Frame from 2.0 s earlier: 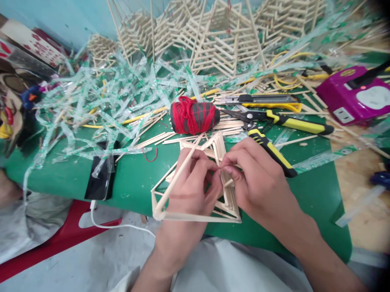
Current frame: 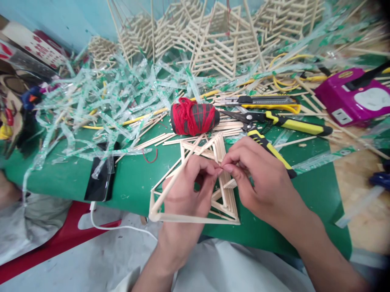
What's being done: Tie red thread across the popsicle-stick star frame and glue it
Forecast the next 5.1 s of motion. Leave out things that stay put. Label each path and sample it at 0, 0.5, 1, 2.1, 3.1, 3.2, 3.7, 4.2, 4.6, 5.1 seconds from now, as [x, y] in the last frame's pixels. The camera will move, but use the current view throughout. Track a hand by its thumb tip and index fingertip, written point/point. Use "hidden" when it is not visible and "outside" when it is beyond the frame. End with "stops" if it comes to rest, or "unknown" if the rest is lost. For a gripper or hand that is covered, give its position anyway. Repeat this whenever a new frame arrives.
left hand: [215, 170]/[216, 175] [218, 173]/[218, 174] [216, 174]/[215, 179] [209, 175]/[213, 178] [206, 169]/[217, 172] [205, 170]/[216, 174] [203, 172]/[216, 176] [204, 172]/[216, 177] [206, 172]/[215, 177] [201, 172]/[213, 177]
right hand: [232, 162]/[225, 172] [230, 162]/[227, 169] [229, 169]/[221, 168] [226, 169]/[220, 170] [220, 168]/[219, 173] [223, 167]/[219, 173] [230, 165]/[225, 171] [224, 170]/[218, 175] stops

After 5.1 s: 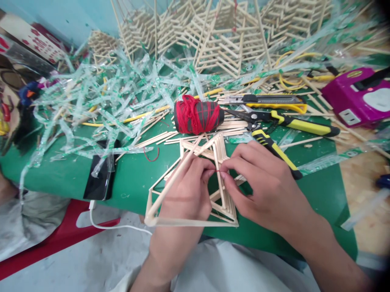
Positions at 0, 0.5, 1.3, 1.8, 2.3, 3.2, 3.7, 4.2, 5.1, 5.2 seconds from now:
blue hot glue gun: [385, 182] [385, 182] [385, 182] [385, 182] [385, 182] outside outside outside [302, 195] [298, 194]
left hand: [205, 172]/[218, 177] [196, 175]/[209, 176] [200, 170]/[208, 175] [189, 180]/[203, 182] [195, 171]/[205, 178] [199, 170]/[206, 165] [199, 172]/[210, 172] [200, 171]/[207, 169] stops
right hand: [226, 170]/[222, 177] [226, 172]/[224, 179] [229, 174]/[224, 179] [228, 174]/[223, 178] [228, 169]/[224, 178] outside outside unknown

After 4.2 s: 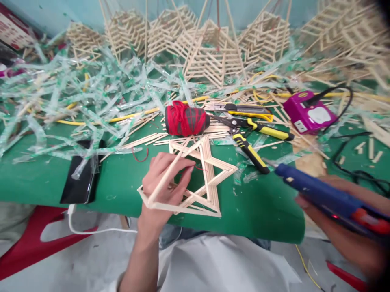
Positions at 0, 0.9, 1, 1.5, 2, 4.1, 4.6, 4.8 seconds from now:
blue hot glue gun: [332, 178] [263, 183] [260, 181] [255, 178] [254, 176] [260, 180] stops

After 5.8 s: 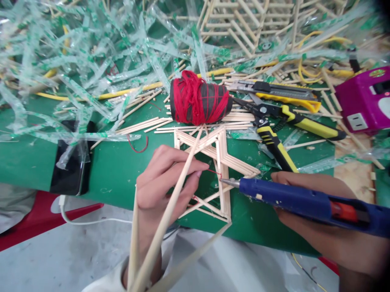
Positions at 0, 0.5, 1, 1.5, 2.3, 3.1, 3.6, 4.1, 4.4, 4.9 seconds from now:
short red tying thread: [216, 173] [216, 173] [216, 172] [219, 175] [220, 184] [223, 189] stops
blue hot glue gun: [310, 203] [315, 202] [307, 195] [320, 206] [354, 226] [356, 227] [380, 230] [343, 198] [339, 193] [356, 209]
left hand: [196, 169]/[209, 169] [196, 169]/[211, 168] [198, 170]/[210, 169] [199, 177]/[213, 174] [202, 201]/[215, 203] [206, 217]/[218, 227] [212, 241]/[215, 252] [172, 242]/[173, 256] [167, 221]/[168, 215] [177, 224]/[180, 209]
right hand: [282, 201]/[319, 217] [285, 202]/[324, 218] [280, 198]/[313, 212] [289, 205]/[325, 223] [296, 214]/[312, 235] [294, 215]/[297, 217] [323, 220]/[337, 220] [331, 209]/[346, 194] [322, 205]/[340, 193] [362, 223]/[381, 208]

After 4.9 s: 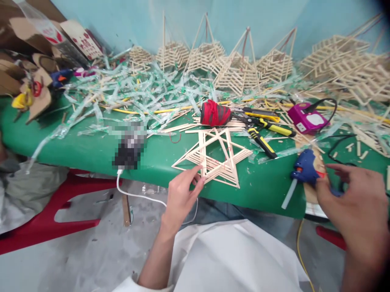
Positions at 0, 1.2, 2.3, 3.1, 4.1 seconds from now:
left hand: [203, 178]/[204, 169] [203, 170]/[208, 166] [176, 137]/[176, 141] [183, 119]/[187, 121] [181, 93]/[175, 98]
right hand: [316, 178]/[323, 168] [251, 164]/[250, 139] [269, 153]/[264, 140] [259, 160]/[250, 151] [272, 157]/[264, 153]

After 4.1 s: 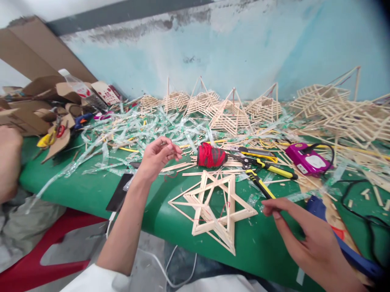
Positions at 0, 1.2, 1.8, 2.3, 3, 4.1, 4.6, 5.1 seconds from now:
yellow and black utility knife: [256, 153] [256, 153] [256, 153] [256, 153] [256, 153] [256, 153] [247, 153] [274, 133]
spool of red thread: [211, 156] [211, 156] [211, 156] [211, 156] [214, 157] [222, 154] [220, 152] [208, 149]
left hand: [176, 147]/[172, 148] [174, 167]/[173, 168] [181, 212]/[186, 194] [207, 166]/[209, 147] [211, 145]/[213, 148] [235, 126]/[230, 118] [239, 119]/[237, 104] [227, 111]/[225, 102]
right hand: [274, 214]/[264, 208] [275, 211]/[266, 206] [258, 219]/[246, 204] [270, 210]/[258, 201] [268, 154]/[257, 151] [340, 159]/[323, 155] [253, 157]/[249, 153] [266, 142]/[264, 139]

